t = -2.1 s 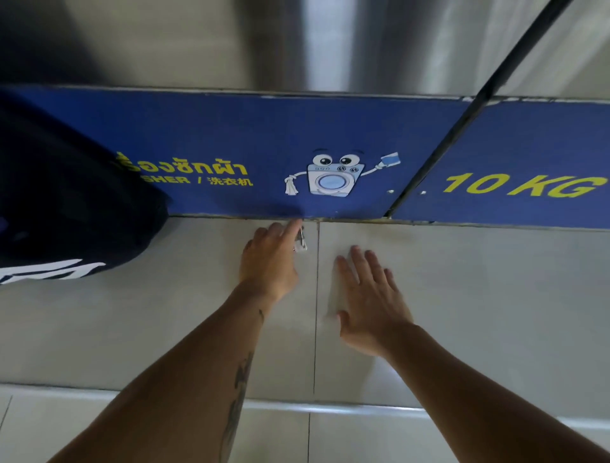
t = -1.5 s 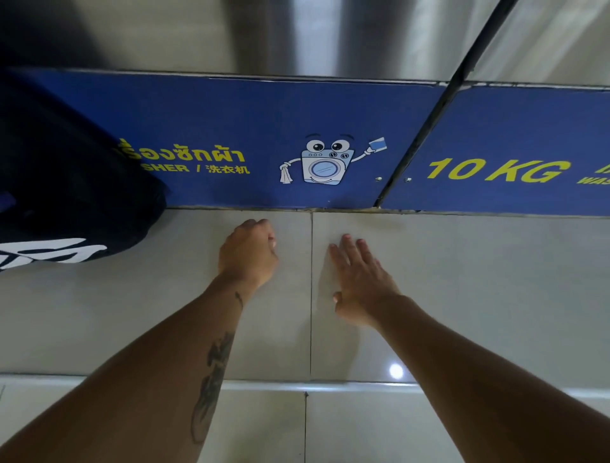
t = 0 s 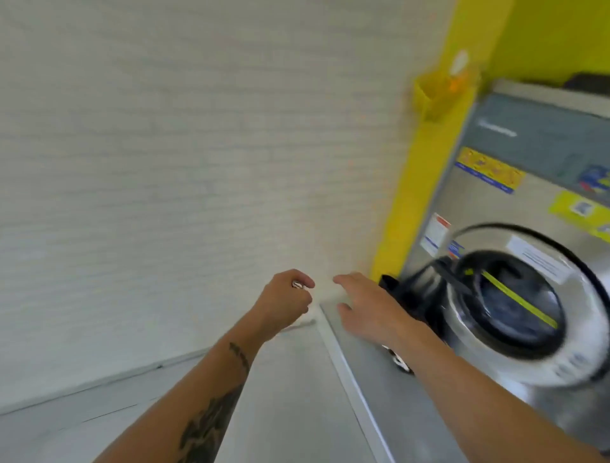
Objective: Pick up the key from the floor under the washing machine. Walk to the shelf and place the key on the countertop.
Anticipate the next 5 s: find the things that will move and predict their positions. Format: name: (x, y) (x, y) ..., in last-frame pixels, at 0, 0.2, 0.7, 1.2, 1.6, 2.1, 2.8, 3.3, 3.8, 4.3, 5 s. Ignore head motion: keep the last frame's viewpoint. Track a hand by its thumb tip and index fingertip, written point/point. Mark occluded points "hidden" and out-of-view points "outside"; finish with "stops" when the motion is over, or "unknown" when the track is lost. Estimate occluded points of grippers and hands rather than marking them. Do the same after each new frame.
bunch of silver keys: (297, 285) (157, 278) outside outside hidden hidden hidden hidden hidden hidden hidden
left hand: (290, 297)/(302, 288) (142, 294)/(161, 282) outside outside unknown
right hand: (328, 298)/(323, 272) (198, 281)/(196, 251) outside outside outside unknown

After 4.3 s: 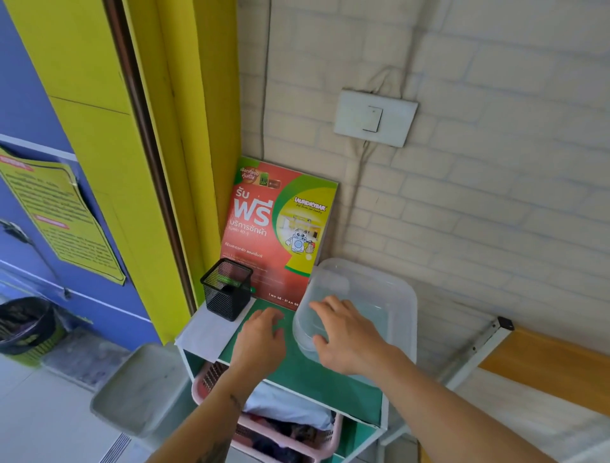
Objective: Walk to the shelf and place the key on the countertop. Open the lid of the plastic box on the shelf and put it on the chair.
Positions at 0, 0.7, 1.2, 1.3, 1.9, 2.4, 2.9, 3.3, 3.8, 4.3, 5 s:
clear plastic lid: (360, 311) (360, 311) (358, 315) (356, 315) (356, 311) (359, 313) (418, 318) (542, 392) outside outside outside
left hand: (277, 329)/(282, 317) (291, 341)/(305, 315) (291, 342)/(305, 317) (293, 340)/(303, 316) (298, 307)/(301, 292) (329, 313)/(321, 279) (400, 333)/(386, 296) (531, 404)/(505, 353) outside outside (535, 430)/(531, 407)
right hand: (316, 334)/(315, 303) (304, 347)/(313, 301) (300, 336)/(308, 293) (305, 323)/(316, 292) (377, 319)/(392, 289) (379, 316)/(401, 297) (454, 337)/(477, 313) (580, 430)/(605, 406) outside outside (563, 437)/(553, 407)

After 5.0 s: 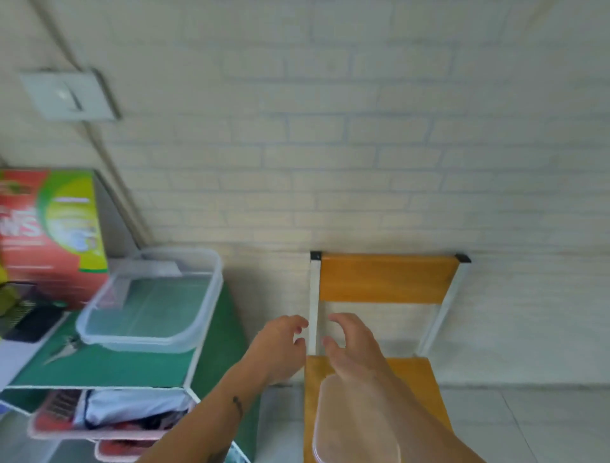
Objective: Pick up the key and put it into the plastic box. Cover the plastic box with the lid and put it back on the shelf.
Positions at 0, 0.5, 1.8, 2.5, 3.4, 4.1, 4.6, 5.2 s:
bunch of silver keys: (65, 349) (65, 349) (69, 321) (152, 297) hidden (151, 310) stops
clear plastic lid: (353, 425) (353, 425) (353, 425) (353, 425) (353, 425) (353, 425) (355, 420) (356, 407)
left hand: (299, 337)/(307, 320) (151, 314)/(170, 300) (60, 326)/(70, 318) (129, 300)/(146, 288) (128, 285)/(142, 276) (320, 374)/(323, 364) (333, 429)/(326, 399) (327, 405)/(323, 375)
right hand: (324, 334)/(327, 313) (190, 302)/(197, 270) (131, 341)/(140, 343) (134, 343)/(143, 341) (149, 317)/(166, 294) (378, 410)/(388, 382) (372, 438)/(383, 410) (374, 419)/(387, 396)

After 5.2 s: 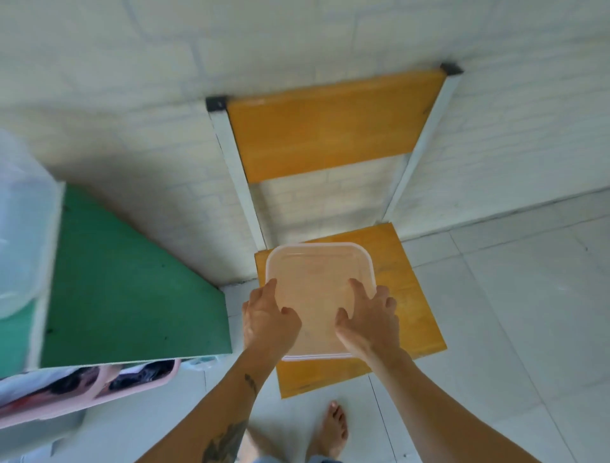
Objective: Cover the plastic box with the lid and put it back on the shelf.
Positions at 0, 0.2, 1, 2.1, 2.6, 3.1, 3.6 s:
clear plastic lid: (319, 300) (317, 275) outside outside outside outside outside
left hand: (283, 309)/(273, 275) (264, 280)/(248, 241) outside outside outside outside outside
right hand: (341, 308)/(353, 278) (344, 284)/(358, 246) outside outside outside outside outside

